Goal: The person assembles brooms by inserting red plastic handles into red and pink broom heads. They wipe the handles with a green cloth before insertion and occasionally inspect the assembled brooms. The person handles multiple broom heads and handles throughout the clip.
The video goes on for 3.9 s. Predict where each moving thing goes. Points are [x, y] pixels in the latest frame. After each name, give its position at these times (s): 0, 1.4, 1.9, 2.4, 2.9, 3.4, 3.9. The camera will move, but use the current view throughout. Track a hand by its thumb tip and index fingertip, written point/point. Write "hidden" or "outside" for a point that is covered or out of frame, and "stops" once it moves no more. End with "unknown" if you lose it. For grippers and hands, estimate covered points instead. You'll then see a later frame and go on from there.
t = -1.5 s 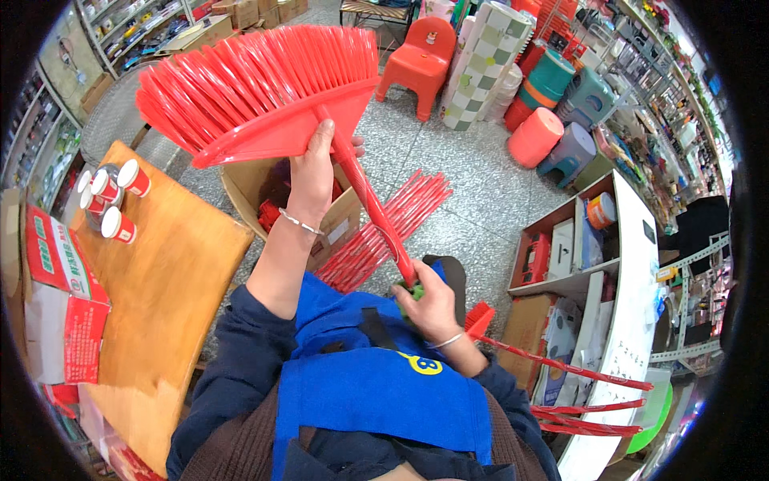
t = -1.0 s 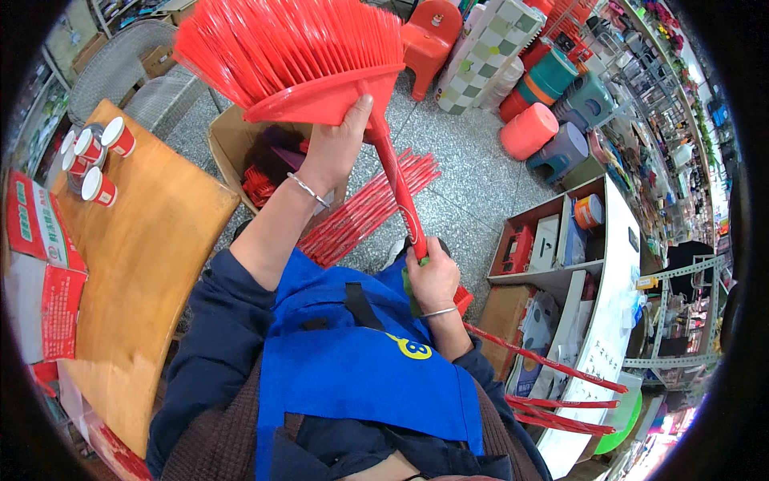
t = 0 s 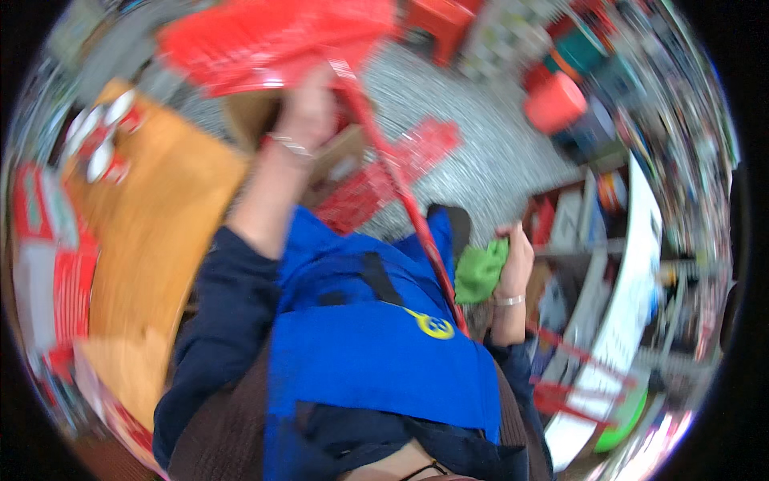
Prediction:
red broom with handle: [342, 75] [289, 96] [323, 114] [318, 96] [336, 95] [355, 99] [349, 105]
green cloth: [479, 272] hidden [477, 348] [480, 278] [465, 256] [467, 252] [448, 288]
left hand: [330, 67]/[353, 74] [209, 52]/[226, 48] [277, 71]/[292, 74] [300, 82]/[319, 88] [328, 83]/[345, 90] [358, 105]/[375, 109] [351, 112]/[373, 114]
right hand: [511, 226]/[497, 230] [525, 278]/[522, 279] [487, 320]/[491, 324] [427, 262]/[438, 252] [411, 243]/[423, 228] [421, 239]/[430, 233] [410, 260]/[415, 247]

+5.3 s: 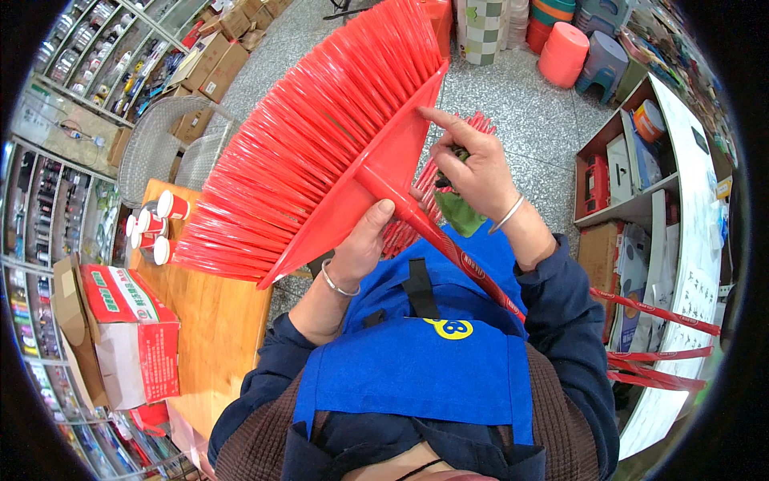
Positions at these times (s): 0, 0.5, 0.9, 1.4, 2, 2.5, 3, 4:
red broom with handle: [375, 184] [376, 182] [363, 163] [337, 154] [341, 156] [323, 117] [330, 133] [385, 91]
green cloth: [460, 207] [455, 204] [399, 191] [570, 346] [555, 324] [557, 290] [489, 234] [491, 288]
left hand: [390, 201]/[409, 183] [390, 197]/[405, 177] [386, 182]/[404, 164] [285, 115]/[296, 110] [281, 126]/[294, 123] [304, 100]/[324, 102] [326, 130]/[341, 130] [395, 100]/[405, 110]
right hand: [438, 160]/[416, 125] [454, 135]/[442, 123] [425, 148]/[422, 137] [590, 305]/[589, 304] [531, 304]/[533, 294] [556, 242]/[548, 232] [424, 232]/[433, 200] [460, 240]/[464, 232]

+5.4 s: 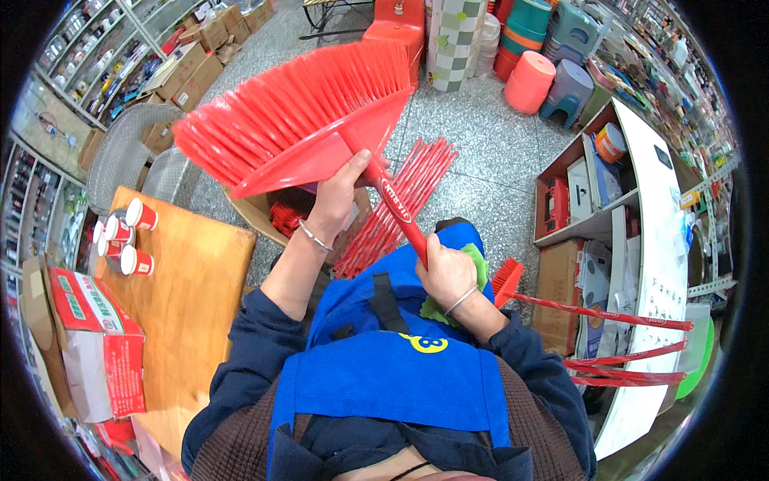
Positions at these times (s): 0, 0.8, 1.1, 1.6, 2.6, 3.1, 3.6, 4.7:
red broom with handle: [356, 144] [365, 197] [384, 191] [354, 132] [335, 162] [341, 137] [352, 141] [256, 117]
green cloth: [471, 274] [424, 155] [482, 178] [462, 231] [360, 229] [353, 205] [368, 211] [281, 199]
left hand: [360, 151]/[381, 158] [386, 218]/[403, 206] [389, 196]/[410, 201] [351, 138]/[375, 143] [337, 169]/[365, 179] [334, 142]/[342, 137] [348, 157]/[358, 160] [229, 140]/[270, 121]
right hand: [418, 260]/[430, 248] [403, 139]/[399, 126] [486, 142]/[485, 146] [479, 182]/[464, 175] [409, 231]/[416, 199] [430, 251]/[442, 235] [431, 255]/[448, 257] [387, 240]/[393, 272]

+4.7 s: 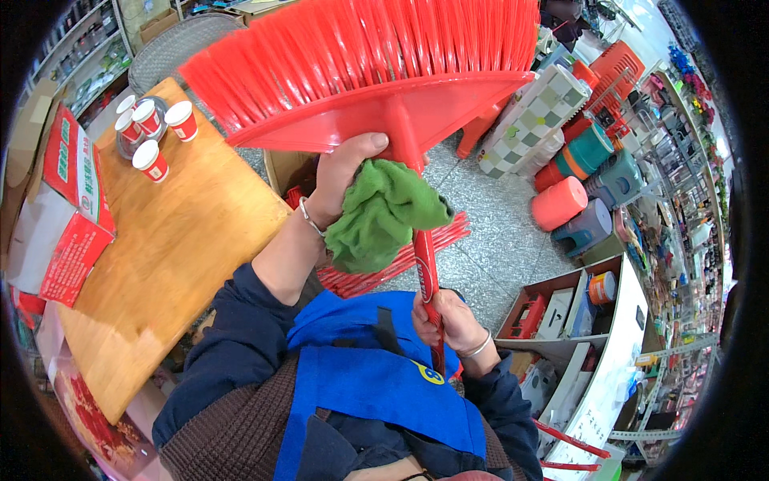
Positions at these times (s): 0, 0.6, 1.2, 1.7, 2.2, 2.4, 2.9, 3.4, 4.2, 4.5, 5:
red broom with handle: [401, 126] [439, 137] [433, 150] [435, 154] [434, 155] [435, 155] [432, 154] [420, 187] [498, 392] [473, 386] [463, 388]
green cloth: [384, 213] [420, 211] [416, 224] [415, 229] [413, 229] [413, 230] [408, 231] [367, 220] [408, 277] [405, 278] [413, 281]
left hand: [376, 132]/[412, 139] [431, 148]/[439, 143] [423, 162]/[432, 158] [421, 166]/[445, 174] [418, 167]/[446, 175] [417, 168]/[445, 176] [413, 165]/[443, 173] [382, 131]/[410, 126] [443, 218]/[462, 225] [436, 225]/[450, 232] [440, 240]/[448, 247]
right hand: [439, 292]/[423, 318] [434, 285]/[441, 284] [424, 305]/[428, 303] [421, 316]/[427, 311] [420, 321]/[427, 315] [420, 322]/[427, 316] [417, 323]/[424, 316] [416, 333]/[424, 319] [490, 418]/[492, 427] [470, 398]/[472, 403] [464, 395]/[467, 396]

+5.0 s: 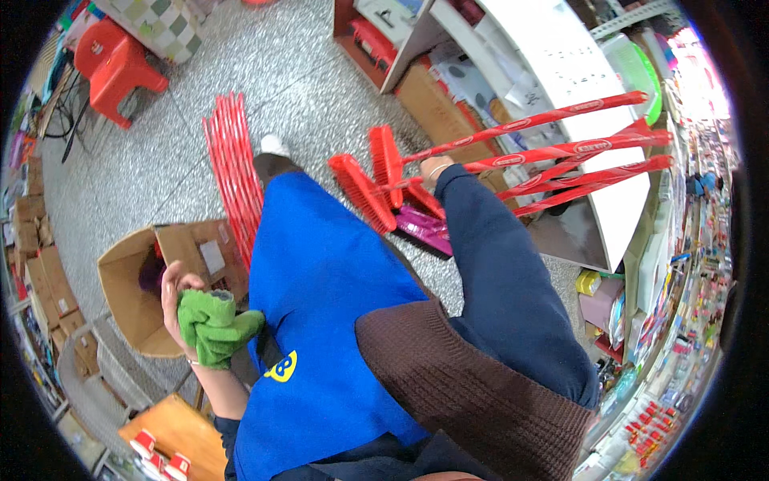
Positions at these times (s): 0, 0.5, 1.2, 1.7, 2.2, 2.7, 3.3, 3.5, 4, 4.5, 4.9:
red broom with handle: [415, 182] [414, 169] [416, 160] stops
green cloth: [214, 326] [224, 306] [223, 302] [255, 324] [267, 246] [318, 212] [313, 203] [304, 199] [297, 202] [294, 208] [262, 149]
red broom handle: hidden hidden hidden hidden hidden hidden hidden hidden [262, 201] [208, 132] [176, 132]
left hand: [167, 285]/[178, 262] [184, 260]/[197, 240] [181, 259]/[193, 244] [209, 293]/[216, 286] [274, 300]/[268, 284] [272, 269]/[271, 265] [259, 228]/[258, 229] [262, 225]/[255, 226] [266, 222]/[263, 225] [230, 190]/[230, 192] [212, 229]/[209, 226]
right hand: [425, 180]/[429, 174] [423, 165]/[425, 163] [394, 153]/[393, 146] [242, 322]/[230, 311] [262, 244]/[259, 238] [319, 205]/[310, 187] [314, 197]/[310, 186] [302, 196]/[308, 183] [293, 204]/[305, 190] [296, 203]/[289, 190] [276, 133]/[283, 121]

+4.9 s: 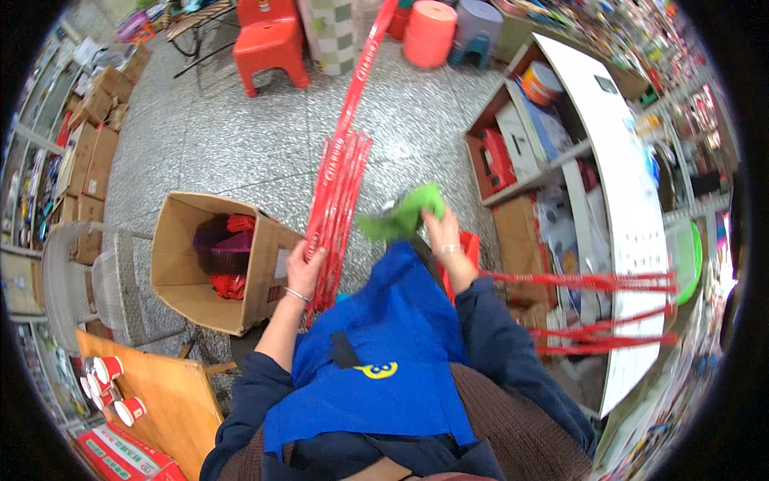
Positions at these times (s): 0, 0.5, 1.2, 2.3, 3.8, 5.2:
green cloth: [402, 214] [552, 167] [663, 130] [328, 301] [461, 288] [420, 349]
red broom handle: [336, 150] [455, 135] [520, 260] [275, 252] [217, 211] [324, 293]
left hand: [323, 250]/[318, 245] [360, 292]/[353, 288] [370, 323]/[361, 319] [142, 223]/[172, 197] [247, 210]/[233, 193] [404, 327]/[408, 320]
right hand: [423, 209]/[428, 201] [569, 166]/[558, 147] [696, 142]/[693, 131] [304, 279]/[308, 248] [504, 290]/[474, 234] [373, 324]/[372, 311]

